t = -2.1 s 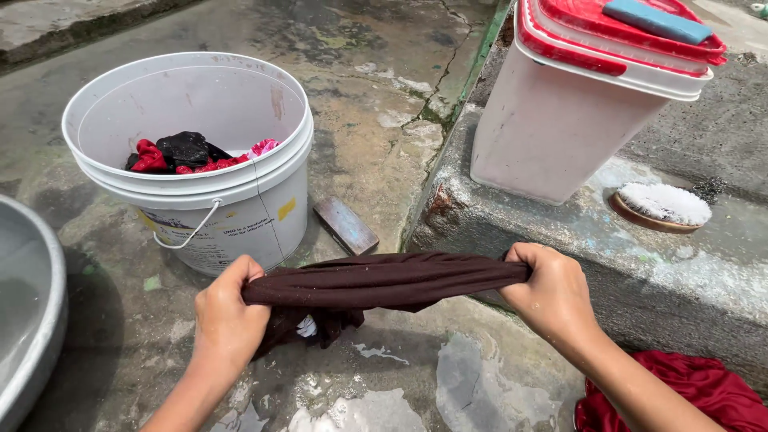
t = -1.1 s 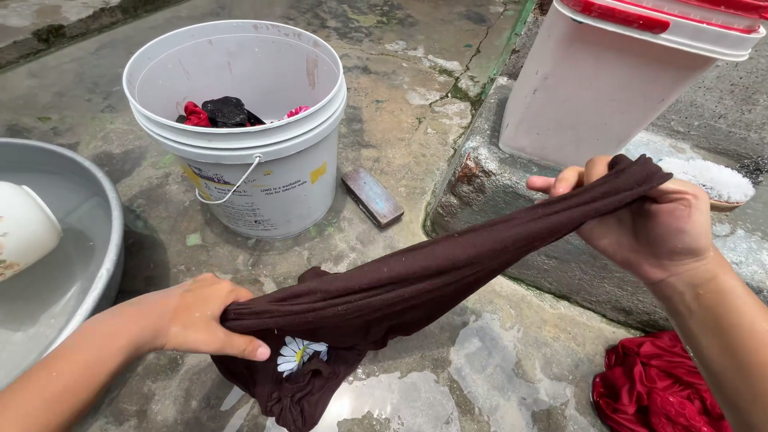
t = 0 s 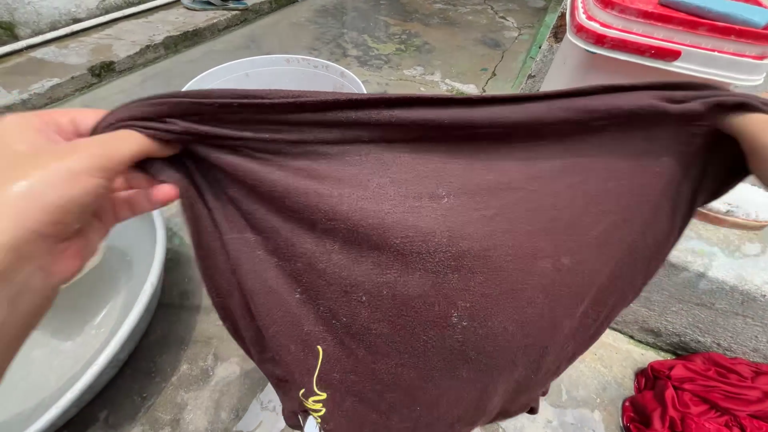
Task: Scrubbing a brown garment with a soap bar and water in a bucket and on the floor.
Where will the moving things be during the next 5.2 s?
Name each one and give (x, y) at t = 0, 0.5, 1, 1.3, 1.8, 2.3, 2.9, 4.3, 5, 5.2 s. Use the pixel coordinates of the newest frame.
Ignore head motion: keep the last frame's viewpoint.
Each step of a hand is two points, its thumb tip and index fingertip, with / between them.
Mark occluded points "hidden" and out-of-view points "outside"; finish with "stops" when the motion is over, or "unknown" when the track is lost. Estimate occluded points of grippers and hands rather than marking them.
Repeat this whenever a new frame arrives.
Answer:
brown T-shirt with daisy print: (432, 246) (398, 336) (397, 340) (390, 325) (390, 300) (370, 331) stops
left hand: (167, 147)/(174, 135) (379, 422)/(385, 389) (305, 392)/(297, 378) (267, 337)/(270, 335) (235, 328)/(230, 305) (305, 368)/(309, 338) (440, 360)/(444, 350) (398, 341)/(402, 353) (375, 331)/(377, 345) (364, 324)/(368, 339)
right hand: (698, 159)/(701, 143) (451, 348)/(445, 286) (488, 423)/(467, 328) (506, 403)/(509, 347) (583, 286)/(569, 296) (524, 287)/(490, 300) (488, 277)/(405, 318) (493, 271)/(408, 305) (496, 271)/(423, 301) (495, 272)/(424, 302)

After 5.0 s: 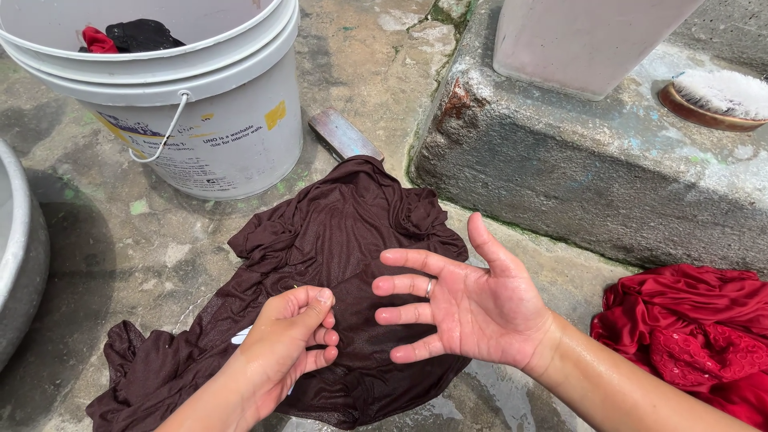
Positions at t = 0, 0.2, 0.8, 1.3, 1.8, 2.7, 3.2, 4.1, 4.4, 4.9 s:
white floral plastic mug: hidden hidden hidden outside outside outside outside outside outside (274, 245)
left hand: (328, 294)/(333, 309) (314, 287)/(321, 304) (271, 269)/(275, 289) outside unknown
right hand: (476, 210)/(382, 257) (475, 212)/(384, 258) (462, 215)/(382, 262) (332, 271)/(312, 324) (123, 405)/(140, 368) (90, 313)/(106, 309) (113, 297)/(132, 299) (116, 317)/(131, 324) (63, 253)/(84, 282) (328, 256)/(329, 250)

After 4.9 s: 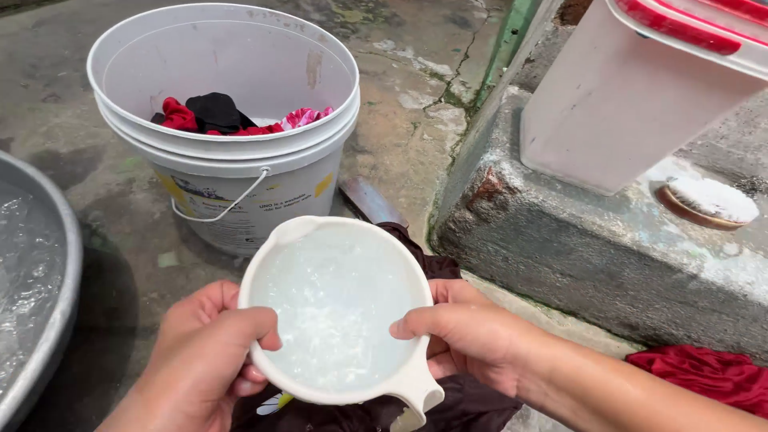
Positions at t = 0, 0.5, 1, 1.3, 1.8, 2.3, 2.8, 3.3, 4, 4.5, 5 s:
brown T-shirt with daisy print: (414, 360) (414, 360) (414, 360) (414, 360) (414, 360) (414, 360) (414, 360) (414, 360) (414, 360) (414, 360) (344, 307)
rectangular scrub brush: (373, 204) (373, 204) (373, 204) (373, 204) (373, 204) (373, 204) (373, 204) (373, 204) (385, 170) (382, 336) (348, 363)
white floral plastic mug: (336, 310) (627, 418) (619, 381) stops
left hand: (274, 333)/(259, 319) (459, 383)/(465, 346) (427, 413)/(442, 369) (427, 390)/(423, 359) (390, 375)/(378, 336) (357, 383)/(352, 354) (357, 380)/(352, 355) (360, 332)/(365, 296) (362, 344)/(358, 293) (355, 398)/(321, 338) (326, 393)/(295, 340)
right hand: (393, 324)/(385, 315) outside (646, 388)/(627, 390) (583, 348)/(555, 346) (461, 402)/(448, 388) (413, 373)/(415, 320) (398, 371)/(401, 318) (362, 238)/(376, 201) (373, 197)/(399, 144) (367, 359)/(339, 330) (328, 366)/(307, 324)

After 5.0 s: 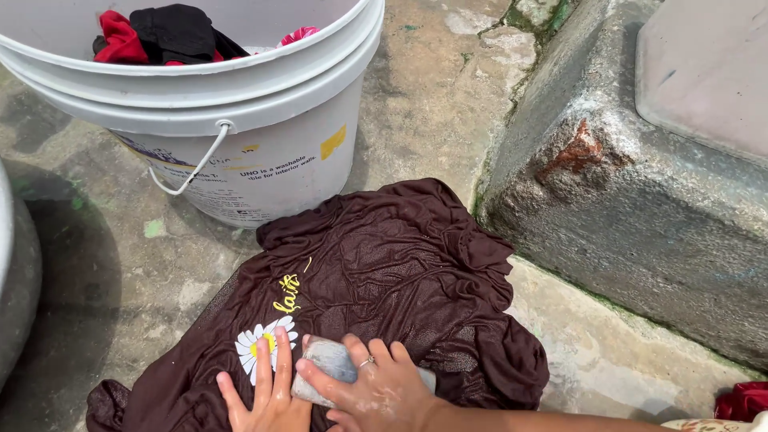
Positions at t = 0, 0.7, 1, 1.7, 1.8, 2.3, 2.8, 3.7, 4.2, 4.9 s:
brown T-shirt with daisy print: (360, 312) (341, 317) (345, 314) (341, 324) (339, 334) (358, 328) (346, 329) (356, 307) (344, 330) (328, 342)
rectangular scrub brush: (362, 378) (417, 227) (342, 379) (347, 331) (394, 256) (372, 292) (365, 312) (363, 309) (393, 344) (388, 258)
left hand: (337, 394)/(303, 330) (352, 421)/(269, 336) (349, 427)/(253, 348) outside/(228, 385) outside/(224, 393) outside/(237, 426) outside (302, 382)/(284, 322) (256, 429)/outside (341, 389)/(300, 319)
right hand: (337, 376)/(313, 321) (377, 251)/(371, 205) (318, 394)/(288, 342) (329, 365)/(302, 320) (363, 281)/(353, 236) (347, 321)/(315, 291) (340, 342)/(313, 301) (336, 341)/(329, 270) (370, 381)/(363, 299) (362, 282)/(359, 215)

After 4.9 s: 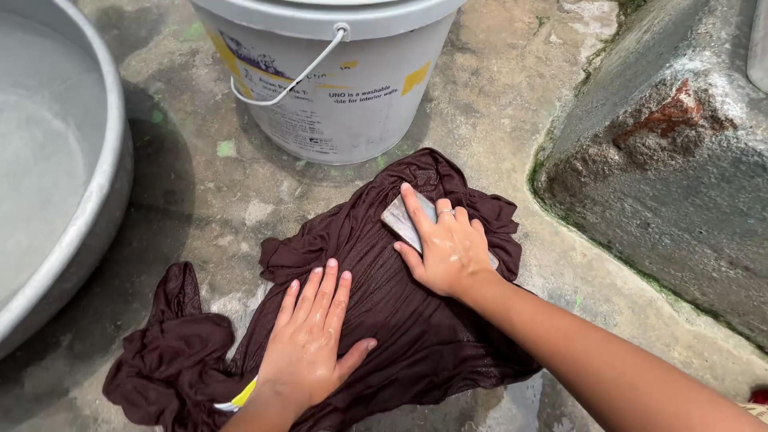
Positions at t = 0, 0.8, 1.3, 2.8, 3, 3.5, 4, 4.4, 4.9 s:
brown T-shirt with daisy print: (360, 306) (362, 318) (366, 316) (372, 297) (366, 313) (363, 324) (366, 297) (366, 298) (361, 313)
rectangular scrub brush: (436, 233) (430, 278) (438, 281) (415, 311) (453, 233) (459, 249) (425, 305) (425, 305) (425, 291)
left hand: (381, 347)/(350, 276) (374, 361)/(343, 287) (373, 365)/(342, 290) (377, 364)/(341, 285) (377, 362)/(341, 285) (369, 369)/(335, 294) (367, 350)/(334, 267) (366, 338)/(337, 260) (362, 337)/(337, 258)
right hand: (409, 252)/(416, 187) (398, 308)/(386, 249) (411, 302)/(401, 246) (390, 331)/(375, 277) (430, 256)/(429, 206) (430, 280)/(433, 228) (414, 337)/(398, 271) (417, 344)/(403, 263) (412, 342)/(399, 262)

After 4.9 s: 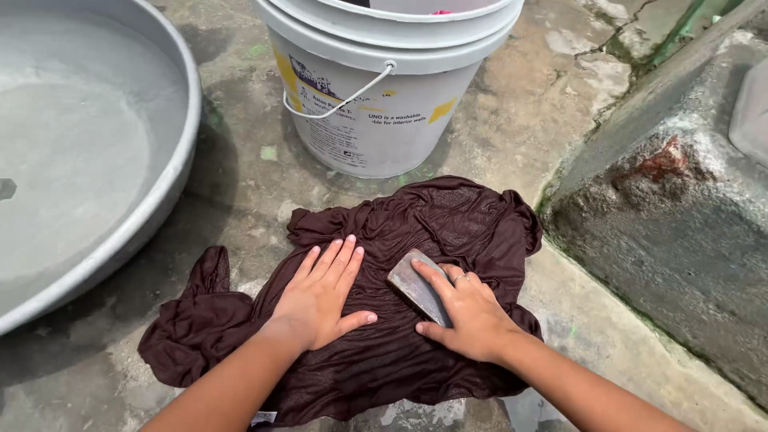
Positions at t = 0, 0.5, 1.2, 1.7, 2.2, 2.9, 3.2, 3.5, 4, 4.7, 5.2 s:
brown T-shirt with daisy print: (372, 306) (375, 308) (368, 314) (378, 295) (375, 304) (373, 309) (374, 306) (381, 304) (396, 293) (386, 282) (425, 220)
rectangular scrub brush: (432, 293) (439, 316) (436, 313) (432, 299) (432, 286) (450, 286) (438, 318) (511, 256) (607, 337) stops
left hand: (370, 328)/(356, 255) (393, 302)/(379, 248) (385, 304)/(378, 257) (380, 294)/(386, 252) (388, 320)/(383, 264) (394, 351)/(379, 261) (394, 353)/(378, 260) (393, 354)/(381, 259) (386, 282)/(369, 279) (381, 276)/(374, 263) (412, 215)/(416, 216)
right hand: (415, 337)/(412, 264) (403, 320)/(415, 252) (423, 318)/(437, 253) (404, 329)/(405, 255) (402, 296)/(403, 248) (416, 308)/(406, 261) (410, 332)/(398, 284) (476, 269)/(487, 225) (520, 310)/(546, 260) (429, 239)/(429, 234) (457, 196)/(450, 216)

